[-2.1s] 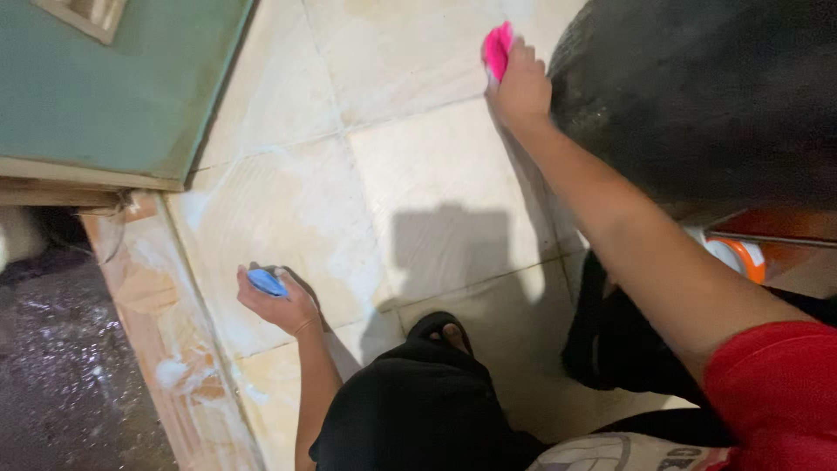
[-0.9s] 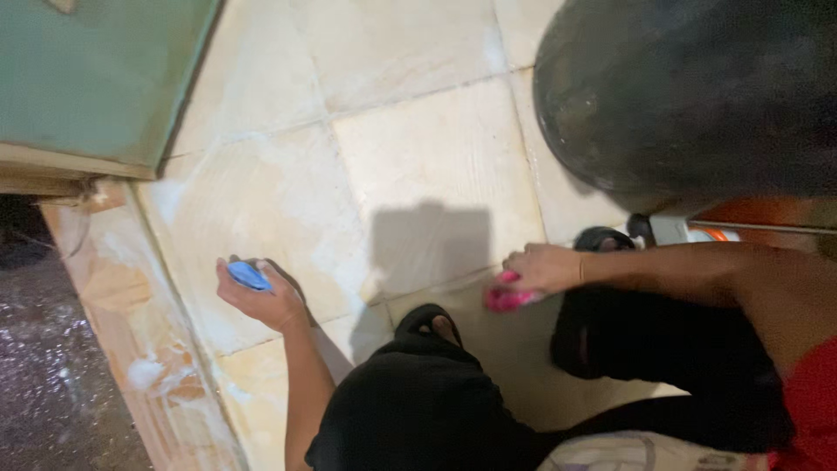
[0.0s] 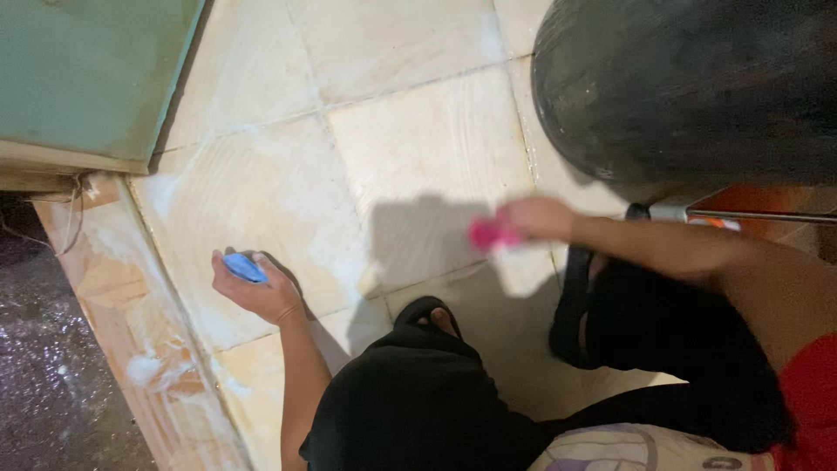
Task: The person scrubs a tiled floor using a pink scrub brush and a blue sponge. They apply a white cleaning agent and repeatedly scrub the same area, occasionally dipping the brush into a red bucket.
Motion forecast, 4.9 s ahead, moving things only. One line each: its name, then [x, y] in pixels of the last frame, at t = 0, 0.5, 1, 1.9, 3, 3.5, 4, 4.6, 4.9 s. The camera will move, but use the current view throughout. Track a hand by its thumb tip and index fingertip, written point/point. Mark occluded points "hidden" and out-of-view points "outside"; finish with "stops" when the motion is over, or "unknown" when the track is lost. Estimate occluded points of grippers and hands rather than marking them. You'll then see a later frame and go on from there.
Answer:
pink scrub brush: [494, 233] [325, 170] [487, 102] [337, 285] [381, 220] [471, 55] [381, 23] [255, 66] outside
left hand: [255, 257]/[213, 254] [255, 256]/[212, 254] [255, 256]/[213, 252] [255, 260]/[215, 258] [341, 206]/[350, 194] [263, 246]/[226, 245] [256, 250]/[222, 248] [265, 250]/[231, 242] [264, 249]/[228, 242]
right hand: [481, 225]/[495, 226] [339, 191]/[343, 164] [467, 133]/[489, 101] [348, 290]/[347, 264] [376, 250]/[380, 198] [458, 80]/[477, 56] [384, 42]/[392, 37] [276, 76]/[266, 46] outside

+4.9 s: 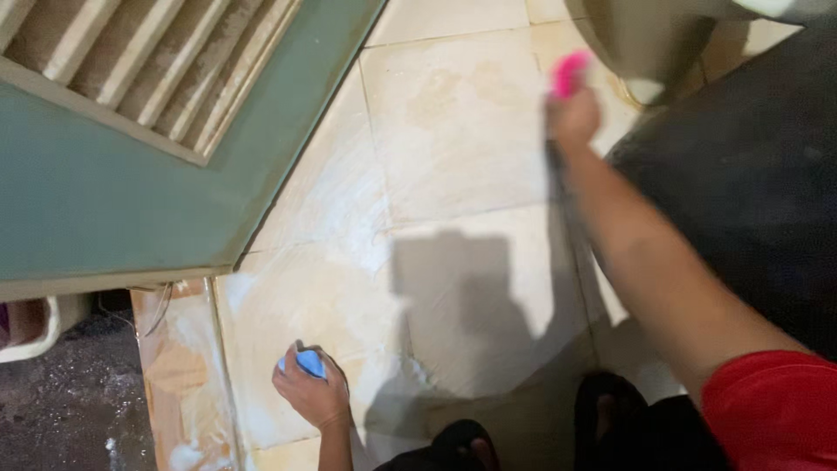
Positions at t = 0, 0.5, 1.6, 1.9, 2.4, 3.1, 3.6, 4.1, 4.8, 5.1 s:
pink scrub brush: [569, 76] [374, 61] [508, 200] [467, 206] [533, 405] [488, 242] [306, 348] [535, 313] [544, 256] [307, 336]
small blue sponge: [307, 362] [308, 363] [310, 329] [395, 272] [405, 349] [488, 330] [540, 317] [572, 300] [571, 299] [565, 298]
left hand: [319, 354]/[290, 346] [323, 354]/[292, 342] [330, 325]/[311, 310] [389, 284]/[389, 264] [412, 339]/[384, 329] [518, 248]/[460, 232] [339, 342]/[289, 356] [537, 328]/[525, 305] [524, 278]/[513, 255] [341, 331]/[315, 338]
right hand: [554, 99]/[569, 94] [380, 91]/[385, 42] [498, 215]/[510, 166] [473, 231]/[474, 180] [523, 342]/[506, 311] [519, 288]/[528, 258] [531, 322]/[524, 301] [559, 308]/[563, 276] stops

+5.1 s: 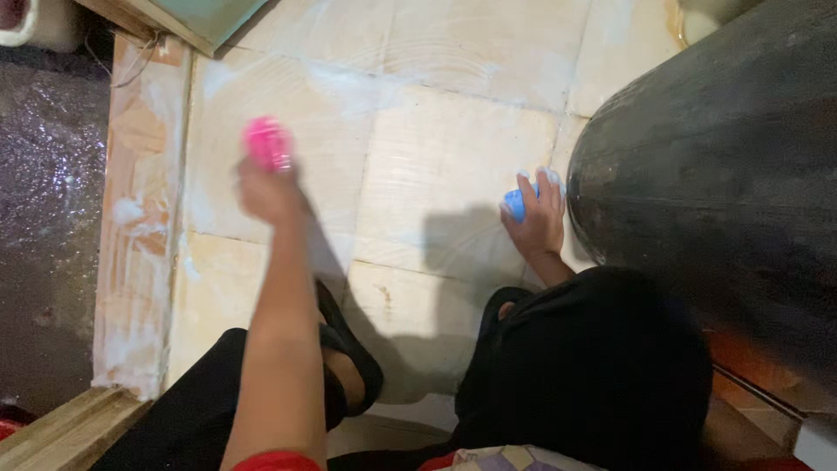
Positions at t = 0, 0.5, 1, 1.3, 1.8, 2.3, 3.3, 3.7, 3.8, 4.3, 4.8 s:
pink scrub brush: [268, 144] [489, 125] [433, 120] [459, 108] [413, 137] [245, 158] [508, 151] [325, 39] [330, 29] [418, 5] [582, 75]
left hand: [301, 155]/[275, 151] [471, 139]/[464, 130] [422, 140]/[412, 130] [445, 130]/[438, 120] [415, 162]/[398, 152] [280, 169]/[249, 167] [489, 170]/[483, 160] [355, 70]/[326, 65] [355, 55]/[325, 51] [417, 39]/[396, 23] [557, 95]/[554, 79]

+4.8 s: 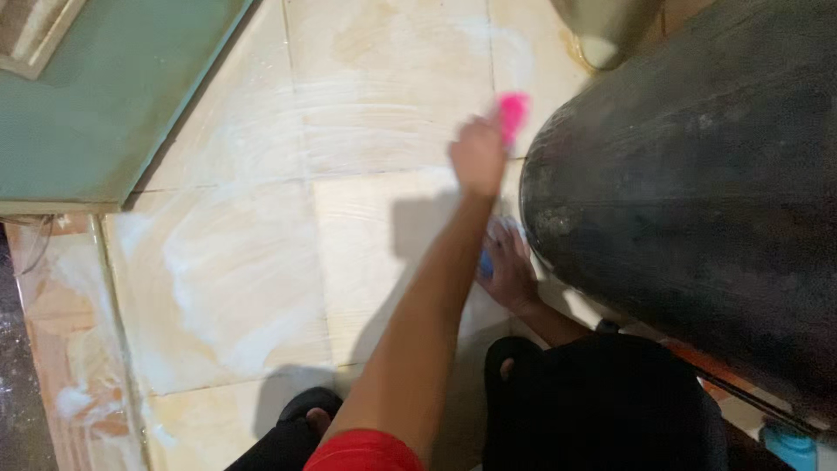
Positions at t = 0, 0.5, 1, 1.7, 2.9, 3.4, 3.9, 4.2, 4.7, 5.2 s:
pink scrub brush: [510, 118] [224, 135] [303, 169] [435, 241] [232, 296] [177, 367] [370, 244] [146, 374] [463, 244] [209, 251]
small blue sponge: [487, 263] [488, 259] [488, 259] [486, 264] [485, 266] [489, 266] [486, 267] [486, 266] [489, 262] [490, 290]
left hand: [493, 142]/[484, 127] [261, 154]/[218, 152] [317, 195]/[293, 186] [423, 274]/[419, 250] [255, 304]/[233, 319] [202, 364]/[198, 374] [368, 268]/[340, 254] [188, 360]/[150, 388] [441, 259]/[436, 247] [231, 280]/[187, 260]
right hand: [473, 266]/[486, 227] [476, 265]/[485, 229] [478, 268]/[486, 232] [478, 269]/[486, 233] [477, 271]/[482, 239] [479, 271]/[484, 238] [477, 270]/[483, 238] [479, 270]/[486, 238] [474, 273]/[488, 237] [478, 303]/[495, 265]

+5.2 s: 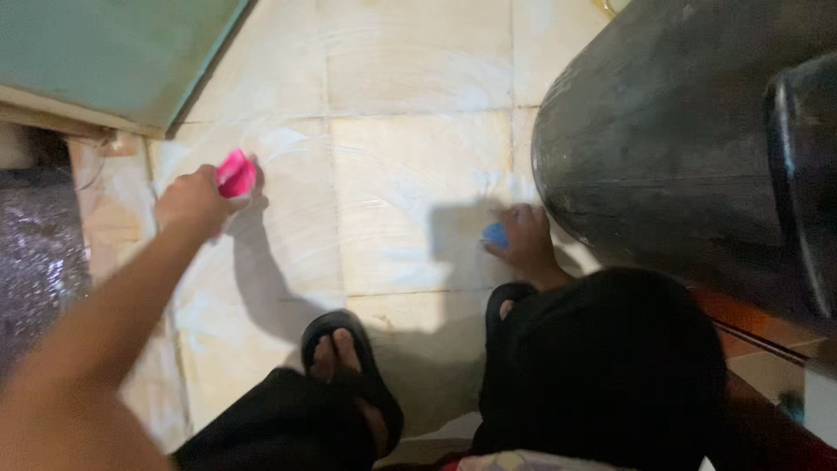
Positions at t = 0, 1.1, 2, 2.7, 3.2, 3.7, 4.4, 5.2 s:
pink scrub brush: [235, 175] [430, 232] [481, 73] [439, 85] [370, 126] [422, 112] [330, 85] [460, 172]
small blue sponge: [496, 235] [406, 268] [236, 177] [184, 203] [177, 199] [195, 224] [191, 230] [188, 232]
left hand: [254, 203]/[217, 182] [439, 262]/[439, 211] [255, 198]/[249, 164] [187, 219]/[173, 181] [183, 206]/[164, 179] [199, 218]/[169, 201] [195, 228]/[166, 213] [193, 228]/[167, 217]
right hand: [482, 247]/[502, 211] [430, 250]/[410, 207] [468, 88]/[498, 67] [433, 102]/[453, 77] [389, 152]/[377, 118] [422, 128]/[435, 105] [338, 101]/[346, 81] [443, 197]/[458, 182]

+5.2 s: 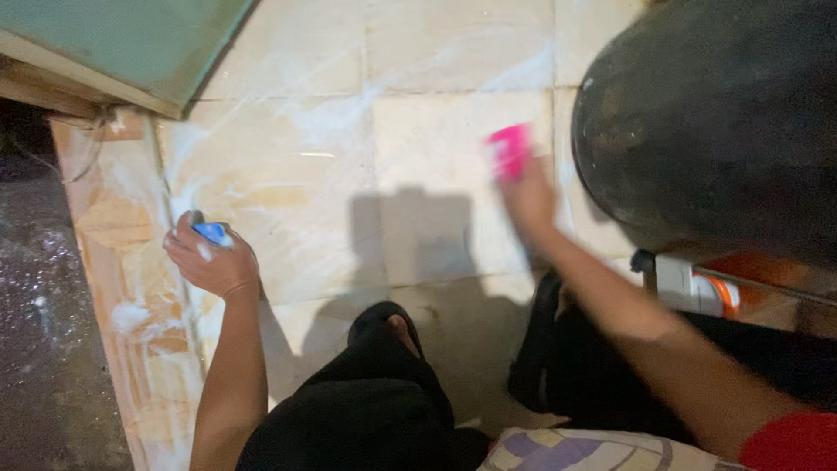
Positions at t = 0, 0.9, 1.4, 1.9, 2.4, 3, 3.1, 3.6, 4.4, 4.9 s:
pink scrub brush: [510, 152] [536, 159] [396, 172] [494, 31] [274, 138] [314, 218] [295, 272] [496, 92] [511, 43] outside
right hand: [493, 178]/[506, 163] [522, 176]/[552, 163] [403, 183]/[409, 162] [478, 62]/[497, 46] [300, 142]/[299, 118] [343, 217]/[346, 201] [322, 269]/[321, 253] [495, 110]/[512, 92] [488, 51]/[505, 40] [485, 17]/outside

